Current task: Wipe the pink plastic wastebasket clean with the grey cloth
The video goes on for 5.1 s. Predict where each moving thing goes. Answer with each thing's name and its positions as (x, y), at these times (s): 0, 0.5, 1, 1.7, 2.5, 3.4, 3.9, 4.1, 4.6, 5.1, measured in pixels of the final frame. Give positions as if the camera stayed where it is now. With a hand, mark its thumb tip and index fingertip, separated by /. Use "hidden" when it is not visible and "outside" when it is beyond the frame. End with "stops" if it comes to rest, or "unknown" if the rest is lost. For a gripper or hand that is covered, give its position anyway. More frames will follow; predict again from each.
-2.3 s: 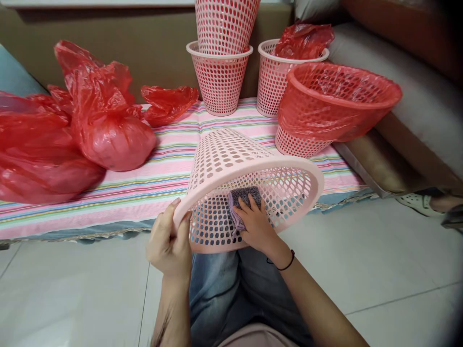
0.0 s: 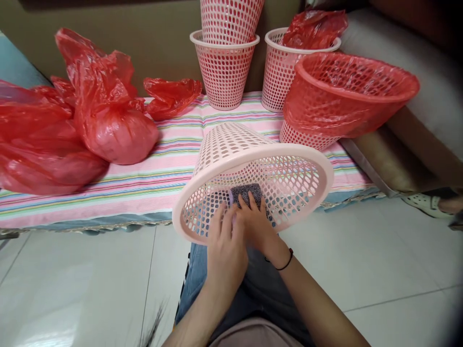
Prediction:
pink plastic wastebasket: (249, 182) (237, 183) (236, 183) (236, 183) (237, 182) (238, 182) (238, 182) (237, 182) (239, 183) (251, 183)
left hand: (232, 234)/(242, 214) (219, 228)/(215, 211) (223, 225)/(222, 207) (221, 221)/(221, 206) (222, 226)/(224, 210) (222, 224)/(221, 209) (221, 220)/(221, 208) (221, 220)/(221, 209) (222, 220)/(221, 209) (221, 252)/(227, 255)

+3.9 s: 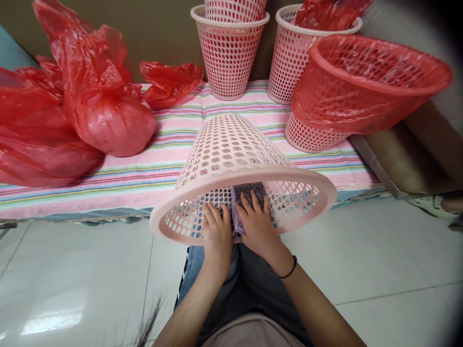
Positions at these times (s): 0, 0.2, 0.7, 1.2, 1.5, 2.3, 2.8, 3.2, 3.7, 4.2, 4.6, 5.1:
pink plastic wastebasket: (239, 179) (239, 179) (241, 180) (254, 180) (255, 182) (256, 181) (252, 185) (251, 185) (249, 184) (254, 190) (263, 205) (259, 197)
grey cloth with purple trim: (248, 204) (248, 203) (248, 201) (247, 201) (248, 201) (245, 273) (248, 175) (235, 177) (224, 178) (233, 249) (241, 177) (231, 177)
left hand: (221, 219)/(221, 206) (221, 219)/(221, 206) (222, 219)/(221, 206) (221, 254)/(227, 257) (202, 244)/(200, 240) (194, 235)/(193, 233) (188, 234)/(188, 237) (187, 223)/(188, 233) (186, 210)/(187, 239) (181, 206)/(176, 233) (195, 208)/(177, 242) (195, 222)/(187, 236)

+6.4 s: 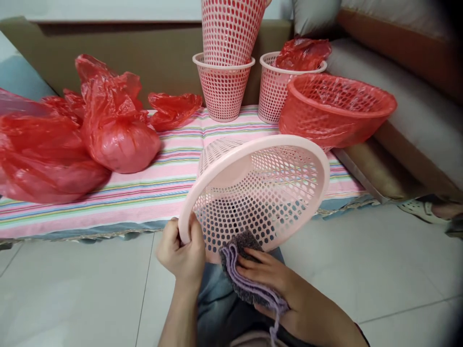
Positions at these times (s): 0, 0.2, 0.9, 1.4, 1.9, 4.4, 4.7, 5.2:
pink plastic wastebasket: (251, 197) (241, 194) (253, 200) (249, 197) (252, 199) (246, 196) (250, 199) (252, 197)
grey cloth with purple trim: (247, 272) (253, 298) (232, 210) (227, 185) (237, 216) (231, 202) (239, 228) (247, 273)
left hand: (192, 216)/(188, 243) (191, 214)/(188, 238) (202, 203)/(193, 220) (196, 229)/(181, 235) (199, 225)/(188, 231) (190, 217)/(179, 220) (194, 220)/(183, 224) (195, 221)/(184, 225)
right hand: (254, 307)/(235, 270) (270, 329)/(246, 283) unknown

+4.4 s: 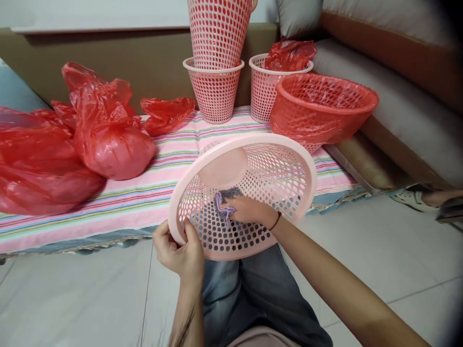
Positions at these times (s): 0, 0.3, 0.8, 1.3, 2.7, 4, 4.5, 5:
pink plastic wastebasket: (241, 196) (245, 198) (247, 197) (245, 198) (244, 196) (246, 195) (248, 198) (253, 193)
grey cloth with purple trim: (228, 202) (236, 228) (246, 271) (250, 212) (231, 205) (253, 276) (239, 192) (236, 186)
left hand: (187, 219)/(177, 223) (191, 223)/(181, 227) (192, 223)/(182, 227) (188, 208)/(191, 202) (191, 222)/(176, 227) (193, 217)/(183, 220) (192, 206)/(190, 199) (206, 226)/(196, 214)
right hand: (229, 215)/(218, 209) (245, 249)/(224, 231) (266, 309)/(229, 271) (260, 229)/(242, 197) (238, 222)/(222, 212) (280, 302)/(240, 269) (250, 205)/(231, 184) (234, 196)/(223, 185)

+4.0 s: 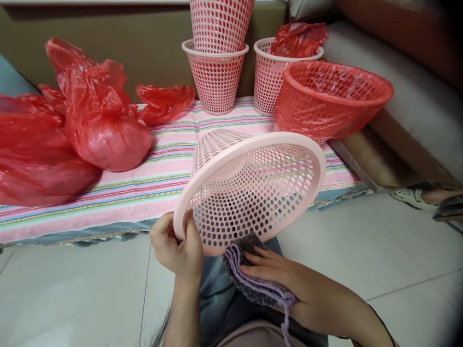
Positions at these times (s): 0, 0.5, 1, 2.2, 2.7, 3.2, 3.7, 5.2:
pink plastic wastebasket: (247, 191) (249, 195) (255, 189) (258, 189) (244, 192) (241, 198) (243, 198) (245, 196)
grey cloth with purple trim: (252, 274) (240, 187) (236, 181) (251, 238) (270, 292) (245, 190) (236, 196) (228, 185)
left hand: (190, 213)/(180, 217) (190, 201)/(187, 194) (204, 222)/(193, 210) (199, 222)/(194, 223) (180, 204)/(175, 197) (190, 178)/(184, 146) (182, 225)/(173, 232) (184, 204)/(179, 205)
right hand: (280, 301)/(239, 267) (250, 201)/(232, 178) (233, 191)/(222, 179) (267, 269)/(239, 240) (286, 310)/(262, 277) (249, 203)/(239, 184) (240, 207)/(228, 195) (227, 190)/(221, 183)

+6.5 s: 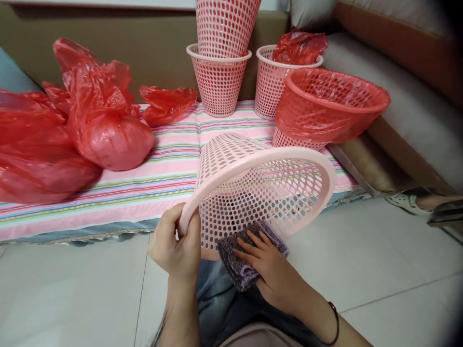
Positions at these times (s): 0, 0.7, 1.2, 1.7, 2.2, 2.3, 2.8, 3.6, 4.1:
pink plastic wastebasket: (253, 197) (259, 203) (263, 196) (263, 191) (248, 183) (242, 180) (241, 184) (264, 189) (266, 190)
grey cloth with purple trim: (248, 253) (245, 176) (236, 184) (236, 189) (240, 228) (241, 240) (260, 300) (241, 179) (240, 181)
left hand: (191, 209)/(191, 206) (241, 168)/(241, 148) (196, 227)/(183, 218) (201, 220)/(189, 218) (183, 207)/(170, 206) (180, 204)/(169, 202) (182, 195)/(172, 186) (215, 211)/(200, 191) (211, 212)/(202, 206)
right hand: (260, 276)/(230, 251) (237, 183)/(222, 169) (233, 191)/(223, 182) (235, 193)/(226, 191) (252, 243)/(225, 228) (256, 254)/(225, 237) (287, 297)/(245, 289) (233, 187)/(226, 180) (235, 188)/(227, 182)

